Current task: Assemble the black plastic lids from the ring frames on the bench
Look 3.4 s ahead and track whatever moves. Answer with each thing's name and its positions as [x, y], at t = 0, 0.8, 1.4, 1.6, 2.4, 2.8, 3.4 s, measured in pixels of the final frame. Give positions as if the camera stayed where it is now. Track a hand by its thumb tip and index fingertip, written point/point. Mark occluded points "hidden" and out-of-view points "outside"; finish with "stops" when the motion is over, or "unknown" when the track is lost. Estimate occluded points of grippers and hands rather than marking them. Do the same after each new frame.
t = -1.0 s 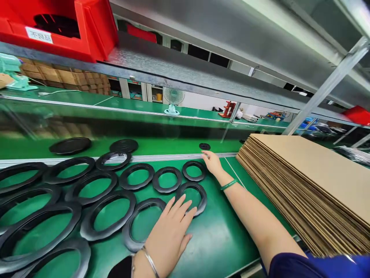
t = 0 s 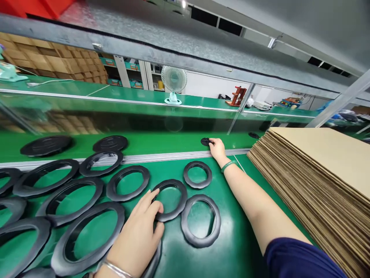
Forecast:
black plastic ring frame: [169, 199] [180, 209] [182, 213] [181, 214] [183, 217] [182, 209] [180, 220]
black plastic disc insert: [206, 141] [203, 168] [184, 214] [184, 215] [182, 219] [181, 211] [180, 222]
left hand: [157, 218]/[161, 215] [184, 233]/[168, 215] [189, 236]/[176, 213] [189, 237]/[176, 213] [185, 242]/[176, 217] [189, 236]/[171, 208] [179, 226]/[172, 217]
right hand: [208, 142]/[209, 141] [207, 170]/[205, 168] [195, 217]/[188, 216] [195, 218]/[187, 218] [194, 220]/[183, 210] [196, 202]/[194, 187] [190, 206]/[193, 209]

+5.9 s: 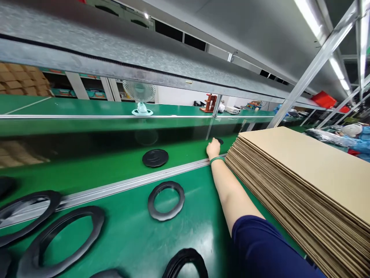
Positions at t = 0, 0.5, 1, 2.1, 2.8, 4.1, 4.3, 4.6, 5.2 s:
black plastic ring frame: hidden hidden outside [160, 267] [161, 267] [160, 265] [161, 266] stops
black plastic disc insert: [219, 141] [207, 144] [193, 160] [165, 270] [167, 269] [166, 266] [166, 268] [166, 271] [164, 271]
right hand: [206, 141]/[209, 138] [207, 142]/[209, 142] [193, 154]/[194, 154] [167, 267]/[169, 269] [168, 269]/[166, 270] [169, 265]/[168, 269] [168, 265]/[168, 268] [167, 269]/[167, 270] [163, 271]/[161, 266]

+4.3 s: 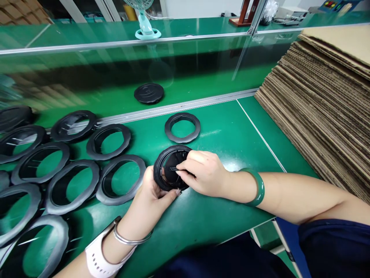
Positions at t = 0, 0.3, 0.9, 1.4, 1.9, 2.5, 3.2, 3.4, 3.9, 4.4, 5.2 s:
black plastic ring frame: [174, 168] [175, 169] [174, 170] [175, 170] [177, 179] [178, 187] [184, 186] stops
black plastic disc insert: [176, 168] [175, 170] [174, 171] [175, 170] [177, 180] [178, 188] [184, 187] stops
left hand: [181, 189]/[167, 171] [181, 189]/[167, 172] [182, 188]/[167, 169] [182, 189]/[166, 169] [182, 190]/[172, 167] [177, 188]/[174, 174] [181, 197]/[172, 181] stops
right hand: [180, 169]/[182, 171] [179, 171]/[181, 172] [176, 171]/[176, 169] [182, 170]/[171, 164] [180, 162]/[180, 159] [174, 191]/[175, 171] [181, 188]/[178, 172] [185, 188]/[178, 172] stops

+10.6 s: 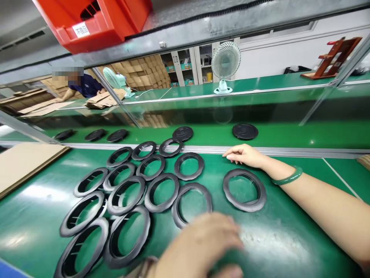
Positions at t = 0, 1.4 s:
black plastic ring frame: [171, 147] [246, 255]

